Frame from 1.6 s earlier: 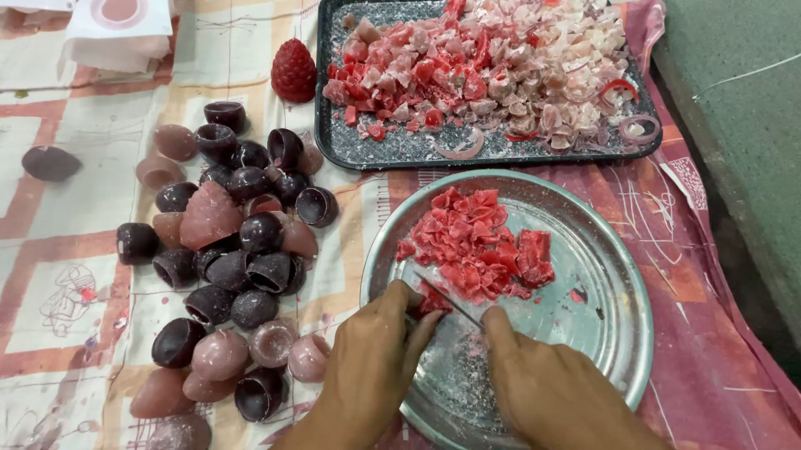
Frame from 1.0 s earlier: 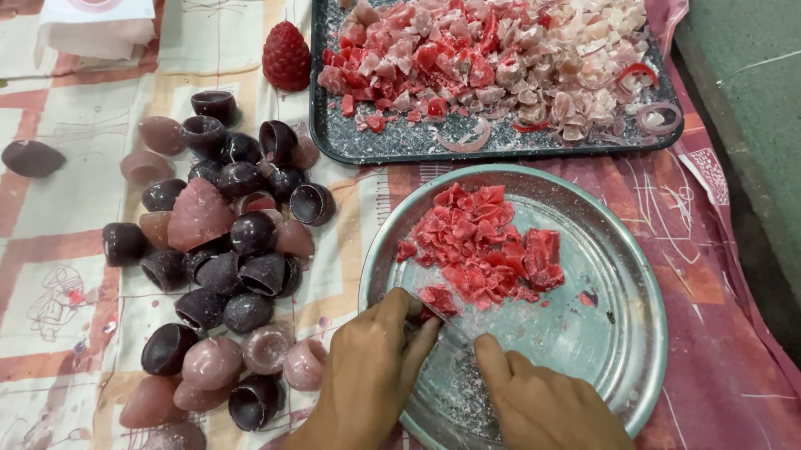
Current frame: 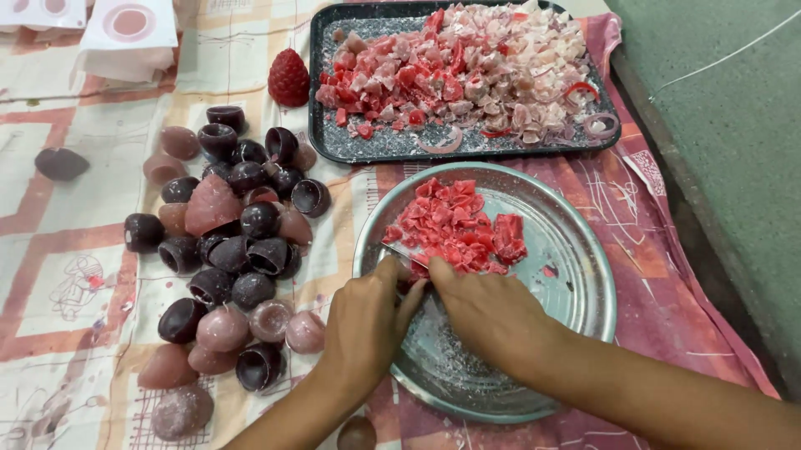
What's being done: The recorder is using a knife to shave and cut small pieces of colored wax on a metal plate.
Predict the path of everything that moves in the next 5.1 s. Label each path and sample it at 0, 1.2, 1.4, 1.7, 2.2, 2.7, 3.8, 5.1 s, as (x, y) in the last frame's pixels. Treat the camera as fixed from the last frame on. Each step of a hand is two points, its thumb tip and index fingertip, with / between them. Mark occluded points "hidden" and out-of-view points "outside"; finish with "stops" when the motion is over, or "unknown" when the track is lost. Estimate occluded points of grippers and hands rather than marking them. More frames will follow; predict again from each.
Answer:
small metal knife: (413, 259) (420, 270) (418, 263) (415, 246) (438, 287) (423, 272) (434, 274) (451, 252)
right hand: (460, 293)/(453, 277) (475, 310)/(466, 293) (470, 301)/(457, 279) (459, 285)/(453, 269) (495, 336)/(470, 299) (478, 306)/(468, 291) (485, 312)/(478, 300) (479, 288)/(483, 273)

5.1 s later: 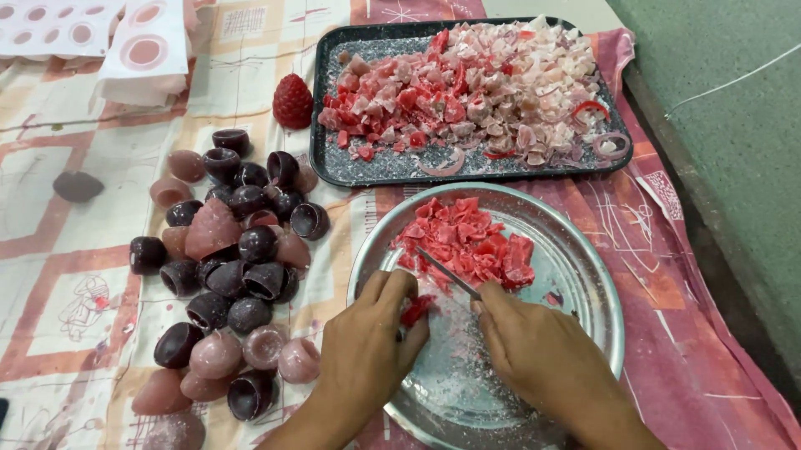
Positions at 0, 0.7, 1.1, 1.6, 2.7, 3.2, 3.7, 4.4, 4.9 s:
small metal knife: (453, 276) (445, 291) (431, 296) (435, 291) (435, 299) (433, 305) (452, 293) (440, 309) (439, 308)
left hand: (425, 324)/(407, 292) (422, 321)/(414, 298) (430, 313)/(410, 309) (432, 315)/(407, 308) (422, 314)/(407, 276) (424, 318)/(412, 300) (426, 344)/(413, 319) (431, 325)/(410, 316) (422, 328)/(411, 267)
right hand: (481, 315)/(485, 299) (480, 333)/(480, 306) (467, 337)/(471, 317) (475, 331)/(470, 305) (458, 324)/(462, 310) (468, 328)/(466, 316) (486, 328)/(500, 332) (477, 348)/(477, 328) (471, 339)/(474, 334)

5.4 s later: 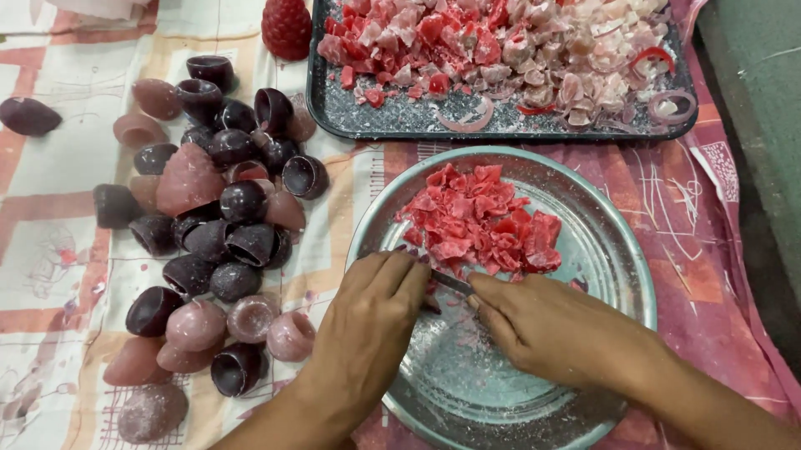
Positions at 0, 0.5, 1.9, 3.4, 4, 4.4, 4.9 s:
small metal knife: (452, 283) (446, 292) (439, 293) (563, 215) (695, 191) (714, 189) (461, 301)
large red wax chunk: (542, 240) (542, 240) (542, 240) (542, 240) (554, 242) (548, 252) (434, 317)
left hand: (418, 301)/(422, 276) (414, 301)/(419, 281) (425, 319)/(405, 288) (407, 247)/(447, 226) (568, 278)/(545, 225) (559, 292)/(531, 254) (439, 361)/(412, 336)
right hand: (474, 313)/(479, 301) (481, 321)/(479, 299) (474, 339)/(472, 309) (582, 264)/(597, 276) (677, 241)/(658, 254) (690, 241)/(671, 253) (498, 344)/(508, 331)

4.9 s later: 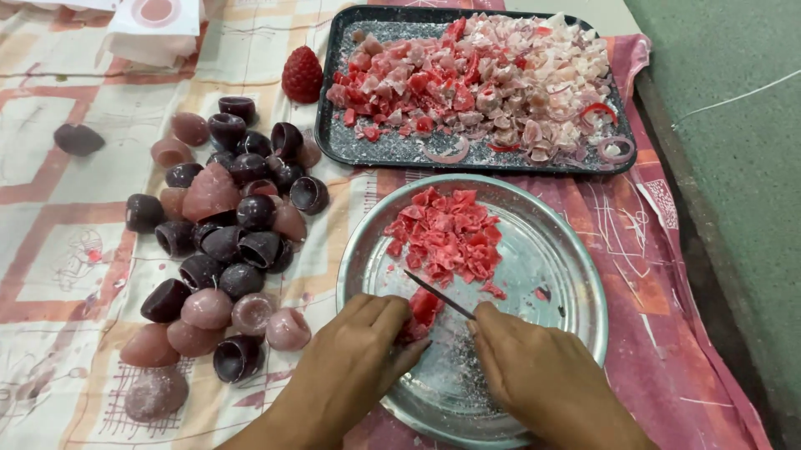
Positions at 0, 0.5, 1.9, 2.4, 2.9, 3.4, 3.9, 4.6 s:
small metal knife: (444, 297) (442, 306) (451, 288) (436, 306) (433, 302) (428, 305) (453, 296) (437, 320)
large red wax chunk: (421, 314) (424, 313) (421, 326) (419, 304) (420, 295) (422, 303) (419, 323) hidden
left hand: (424, 347)/(400, 325) (429, 376)/(412, 275) (425, 359)/(406, 314) (427, 342)/(391, 257) (441, 352)/(402, 274) (429, 346)/(396, 276) (409, 348)/(410, 297) (444, 295)/(418, 210)
right hand: (476, 335)/(485, 325) (470, 343)/(474, 326) (488, 335)/(493, 310) (467, 345)/(471, 328) (466, 333)/(466, 315) (471, 338)/(461, 315) (486, 341)/(490, 319) (458, 351)/(462, 336)

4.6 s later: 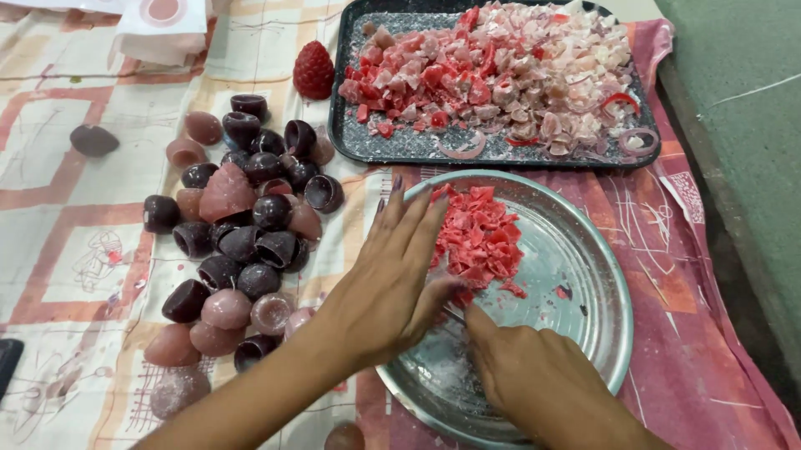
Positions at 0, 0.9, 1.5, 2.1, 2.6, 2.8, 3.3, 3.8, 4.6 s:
small metal knife: (454, 314) (449, 317) (442, 313) (472, 293) (430, 306) (432, 309) (436, 304) (438, 294) (442, 277)
large red wax chunk: hidden (443, 307) (437, 312) (420, 342) (410, 309) hidden hidden hidden (414, 310)
left hand: (464, 290)/(435, 204) (467, 237)/(456, 177) (470, 236)/(462, 176) (425, 370)/(402, 294) (407, 301)/(361, 249) (443, 224)/(414, 170) (464, 218)/(440, 174) (457, 220)/(445, 180) (438, 337)/(398, 244)
right hand: (477, 345)/(481, 330) (488, 350)/(478, 322) (482, 338)/(470, 319) (509, 345)/(513, 307) (466, 350)/(469, 328) (462, 345)/(454, 305) (468, 343)/(450, 303) (460, 341)/(450, 325) (482, 311)/(491, 303)

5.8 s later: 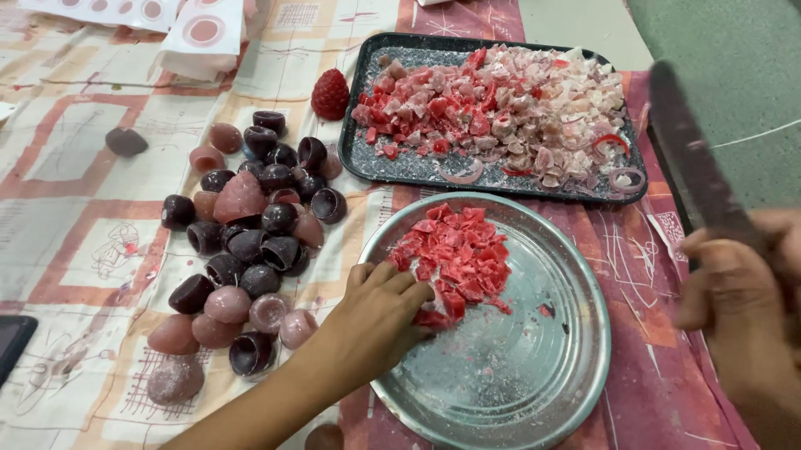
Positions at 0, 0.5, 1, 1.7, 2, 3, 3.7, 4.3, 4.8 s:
small metal knife: (691, 162) (430, 300) (439, 318) (437, 314) (469, 271) (471, 310) (459, 325) (456, 323) (524, 302)
large red wax chunk: (432, 320) (413, 315) (415, 312) (433, 300) (451, 298) (446, 320) (449, 307) (450, 309) (469, 307)
left hand: (427, 336)/(423, 303) (417, 336)/(396, 316) (418, 330)/(411, 274) (419, 320)/(417, 281) (435, 325)/(427, 261) (449, 335)/(431, 303) (449, 357)/(438, 279) (458, 356)/(436, 284) (396, 293)/(410, 277)
right hand: (716, 253)/(699, 244) (462, 344)/(473, 340) (460, 358)/(463, 330) (462, 346)/(467, 334) (495, 318)/(501, 307) (497, 354)/(504, 335) (486, 362)/(487, 336) (488, 362)/(487, 341) (570, 361)/(570, 345)

